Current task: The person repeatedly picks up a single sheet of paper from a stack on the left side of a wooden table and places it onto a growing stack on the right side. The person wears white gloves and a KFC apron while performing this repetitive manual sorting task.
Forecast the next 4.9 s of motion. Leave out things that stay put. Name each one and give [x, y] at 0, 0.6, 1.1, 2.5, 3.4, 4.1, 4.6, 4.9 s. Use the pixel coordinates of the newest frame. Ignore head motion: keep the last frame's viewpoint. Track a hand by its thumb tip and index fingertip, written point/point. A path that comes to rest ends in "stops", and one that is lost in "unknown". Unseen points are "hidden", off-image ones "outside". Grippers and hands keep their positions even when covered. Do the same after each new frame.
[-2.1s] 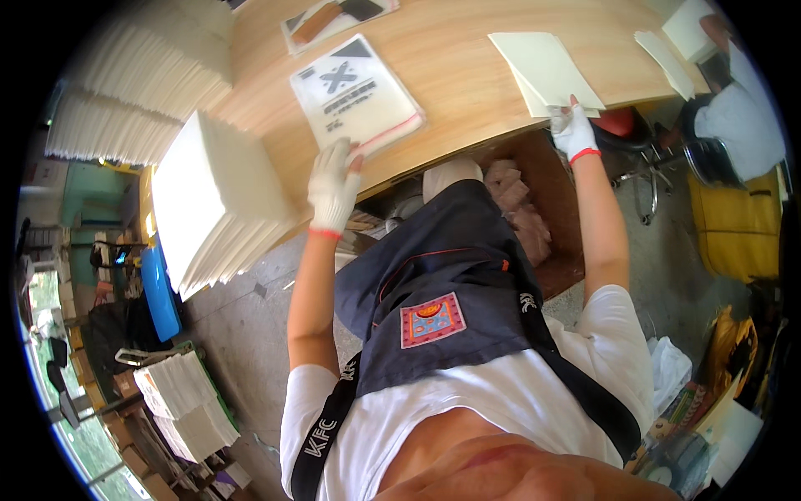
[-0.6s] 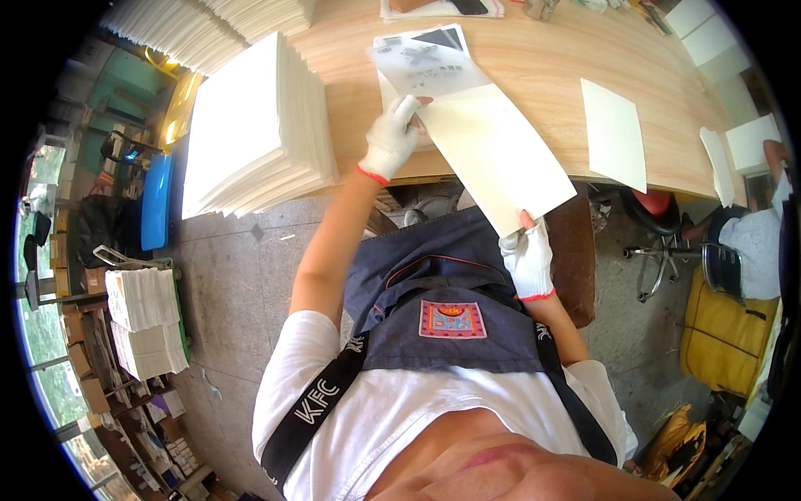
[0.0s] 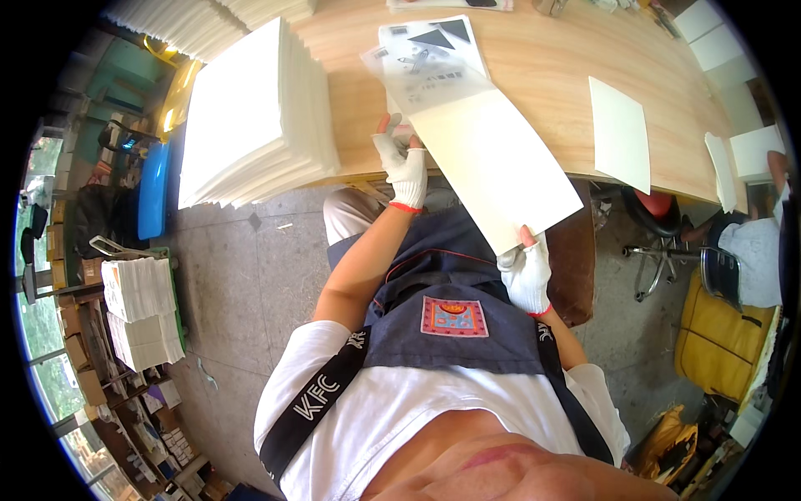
cream paper sheet: [497, 165] [468, 180] [467, 166] [451, 124] [441, 137] [230, 106] stops
clear printed plastic sleeve: [432, 85] [408, 110] [455, 142] [449, 119] [438, 121] [230, 106] stops
left hand: [415, 138]/[390, 116] [461, 166]/[460, 148] [466, 202]/[475, 194] [398, 203]/[398, 200] [395, 184]/[394, 184] [176, 178]/[173, 162] [325, 222]/[325, 208] [402, 145]/[405, 130]
right hand: [529, 225]/[521, 219] [499, 241]/[490, 229] [485, 230]/[479, 219] [568, 250]/[570, 246] [518, 172]/[513, 187] [280, 115]/[288, 123] [630, 184]/[619, 188] [645, 168]/[639, 174]

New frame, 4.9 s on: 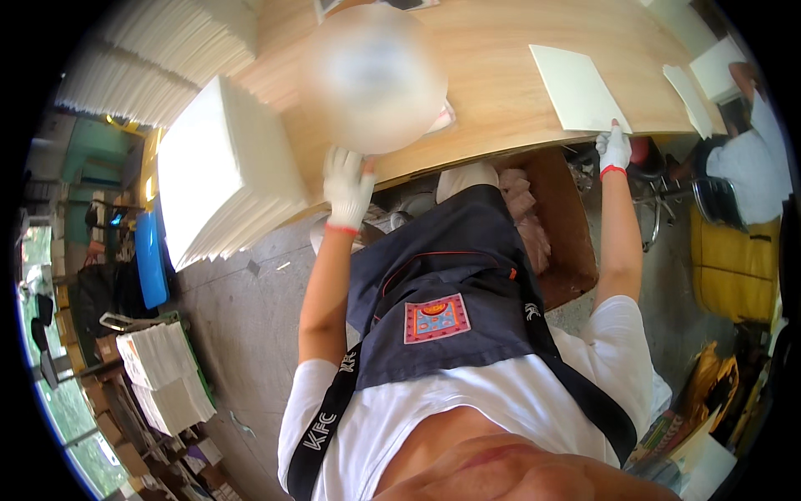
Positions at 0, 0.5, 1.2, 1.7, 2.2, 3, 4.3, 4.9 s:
cream paper sheet: [579, 90] [498, 124] [456, 150] [463, 151] [460, 165] [410, 119] [405, 138] [380, 130]
clear printed plastic sleeve: hidden [378, 87] [384, 79] [388, 84] [392, 104] [408, 120] [398, 124] [381, 129]
left hand: [367, 161]/[366, 147] [353, 126]/[359, 115] [351, 125]/[367, 107] [364, 128]/[377, 112] [413, 149]/[409, 136] [400, 197]/[406, 200] [379, 195]/[375, 206] [368, 196]/[357, 200]
right hand: [613, 120]/[609, 127] [568, 133]/[558, 125] [520, 173]/[513, 159] [522, 175]/[515, 163] [522, 192]/[511, 181] [434, 197]/[427, 192] [465, 163]/[475, 163] [452, 158]/[440, 162]

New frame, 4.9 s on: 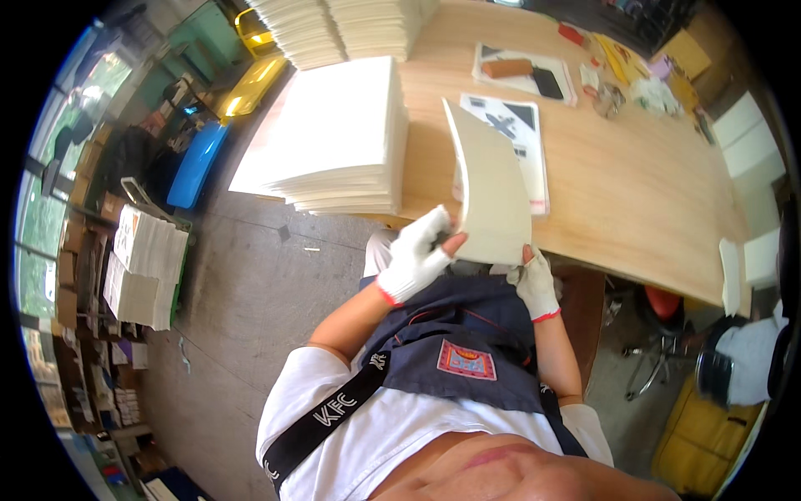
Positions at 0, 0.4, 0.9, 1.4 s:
cream paper sheet: [491, 188] [327, 111] [332, 118] [334, 120]
clear printed plastic sleeve: [491, 188] [327, 111] [332, 118] [334, 120]
left hand: [456, 236]/[444, 233] [257, 149]/[256, 131] [269, 148]/[282, 131] [251, 209]/[226, 194]
right hand: [525, 241]/[514, 239] [380, 139]/[391, 156] [384, 114]/[407, 100] [477, 145]/[466, 136]

